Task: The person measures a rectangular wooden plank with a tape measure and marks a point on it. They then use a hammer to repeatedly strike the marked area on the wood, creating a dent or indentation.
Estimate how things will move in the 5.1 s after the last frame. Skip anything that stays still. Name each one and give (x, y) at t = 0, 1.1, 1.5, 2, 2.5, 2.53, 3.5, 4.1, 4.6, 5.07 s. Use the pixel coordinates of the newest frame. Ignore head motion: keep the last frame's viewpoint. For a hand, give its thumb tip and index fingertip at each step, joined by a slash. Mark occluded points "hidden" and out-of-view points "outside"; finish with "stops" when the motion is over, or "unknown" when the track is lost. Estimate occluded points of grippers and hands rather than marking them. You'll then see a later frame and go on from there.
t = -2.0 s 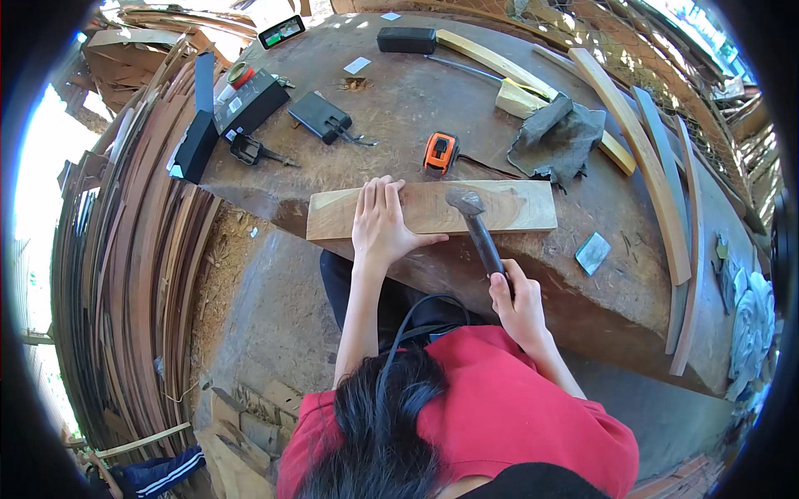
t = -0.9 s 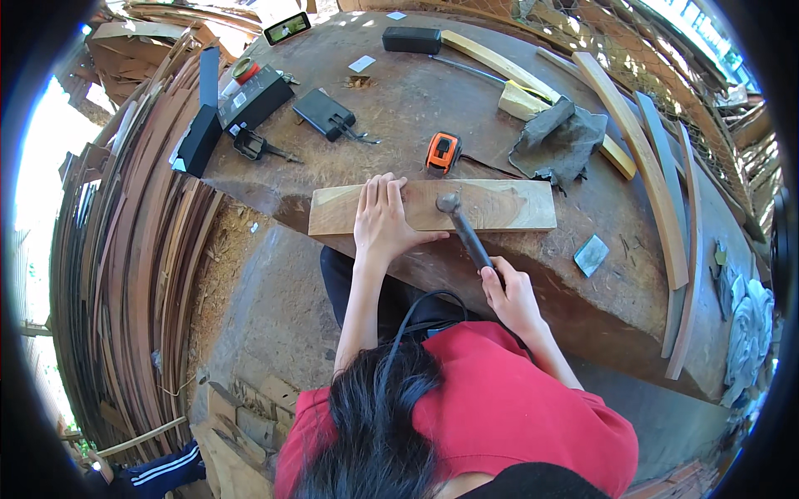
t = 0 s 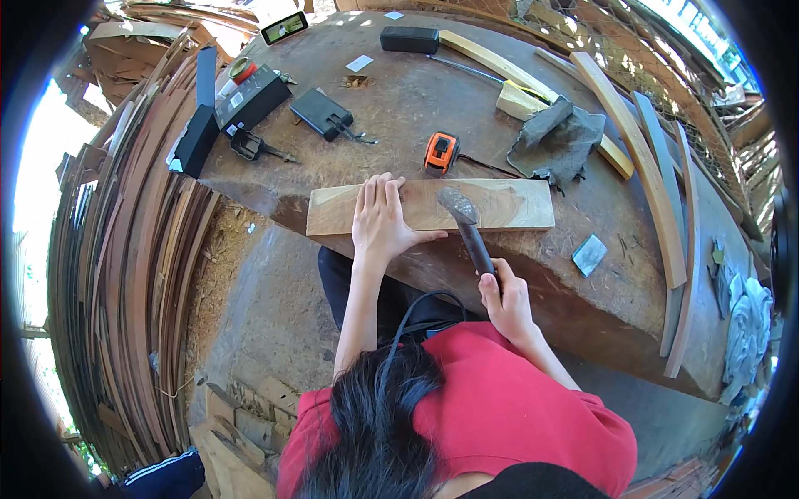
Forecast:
dark metal hammer: (472, 238) (472, 236) (470, 239) (470, 248) (477, 233) (478, 232) (472, 221) (478, 223) (486, 224) (478, 232)
right hand: (481, 274)/(480, 270) (478, 269)/(478, 268) (478, 273)/(480, 271) (474, 280)/(476, 274) (485, 265)/(485, 268) (487, 265)/(486, 269) (485, 251)/(481, 261) (487, 257)/(485, 263) (488, 257)/(487, 262) (486, 267)/(488, 267)

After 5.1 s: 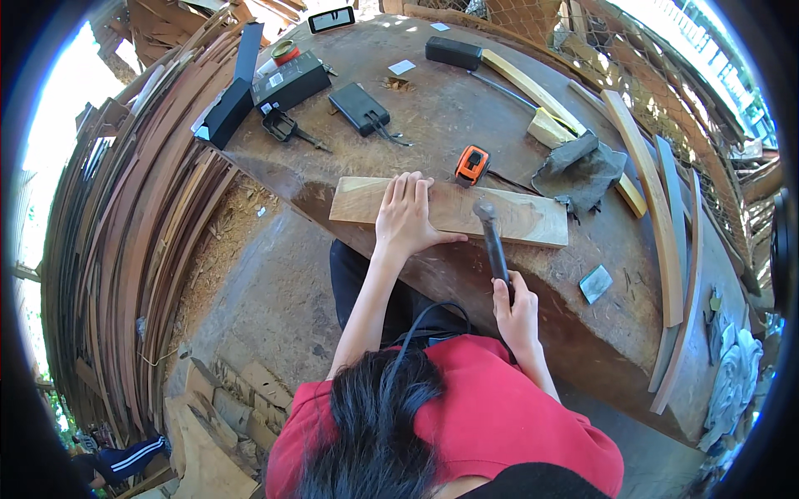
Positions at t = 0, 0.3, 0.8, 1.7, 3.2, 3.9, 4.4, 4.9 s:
dark metal hammer: (494, 247) (491, 249) (500, 248) (491, 250) (499, 228) (501, 228) (495, 234) (481, 237)
right hand: (497, 281)/(499, 282) (497, 282)/(499, 283) (495, 280)/(494, 285) (490, 283)/(492, 281) (498, 262)/(496, 268) (499, 257)/(490, 265) (496, 264)/(485, 275) (482, 268)/(473, 276)

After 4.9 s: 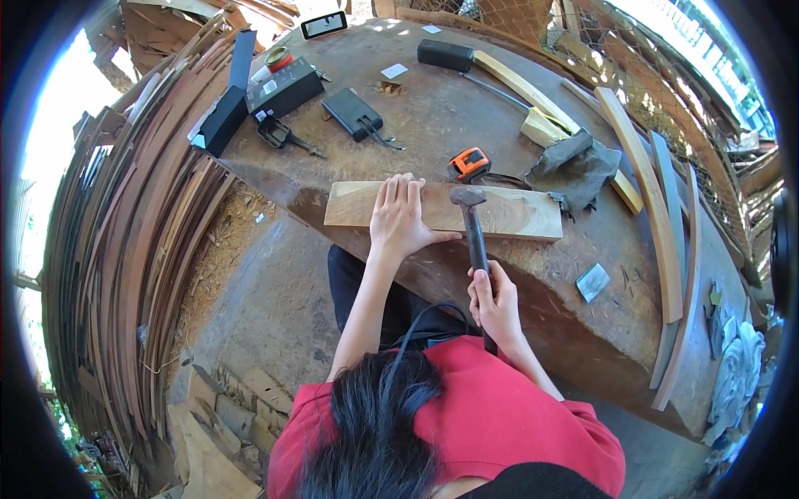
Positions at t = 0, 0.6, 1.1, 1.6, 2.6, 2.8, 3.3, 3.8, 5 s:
dark metal hammer: (476, 238) (495, 249) (488, 240) (491, 228) (481, 245) (497, 241) (491, 243) stops
right hand: (477, 270)/(468, 278) (488, 280)/(484, 283) (489, 274)/(489, 278) (491, 261)/(488, 265) (483, 277)/(482, 280) (496, 276)/(489, 281) stops

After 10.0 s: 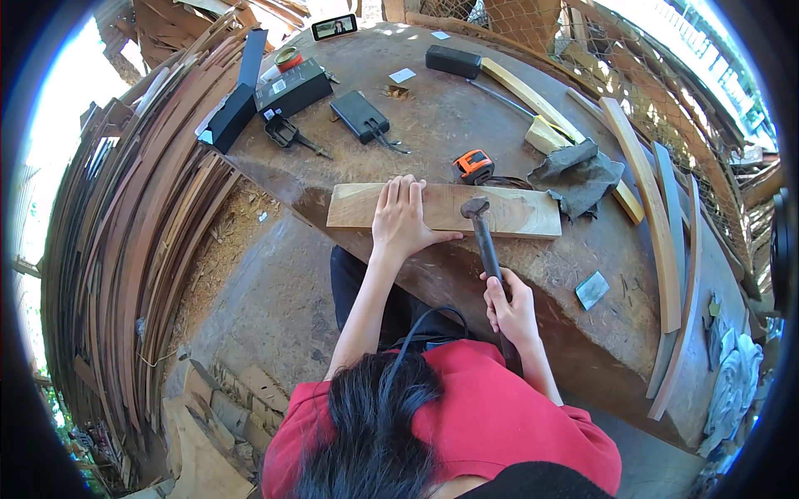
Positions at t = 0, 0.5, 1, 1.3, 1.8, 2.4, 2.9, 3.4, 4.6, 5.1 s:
dark metal hammer: (486, 246) (492, 241) (487, 239) (487, 239) (486, 245) (492, 243) (488, 235) (502, 229) (609, 252) (626, 250)
right hand: (489, 278)/(481, 280) (491, 276)/(487, 276) (488, 272)/(485, 275) (490, 272)/(487, 273) (487, 279)/(485, 280) (494, 275)/(488, 277) (493, 264)/(484, 270) (507, 259)/(498, 264) (606, 254)/(613, 254) (634, 264)/(641, 257)

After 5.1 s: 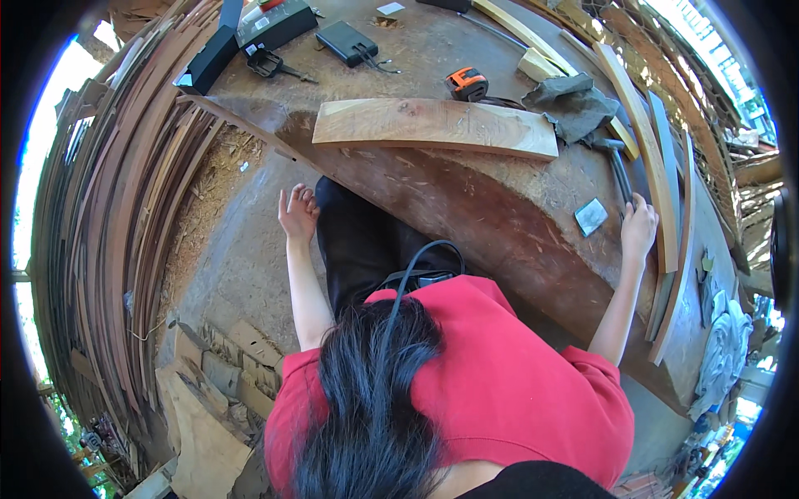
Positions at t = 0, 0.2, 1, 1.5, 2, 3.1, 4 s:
small blue-grey sandpaper piece: (591, 217) (591, 217) (556, 147) (526, 128) (518, 132) stops
left hand: (282, 189)/(302, 186) (276, 194)/(295, 187) (413, 129)/(406, 105) (411, 132)/(408, 109) (557, 465)/(577, 457) (546, 452)/(531, 428) (610, 445)/(610, 436)
right hand: (630, 202)/(637, 196) (603, 202)/(619, 187) (558, 151)/(555, 134) (517, 139)/(516, 126) (536, 108)/(527, 100) (546, 153)/(532, 153) (552, 139)/(538, 138)

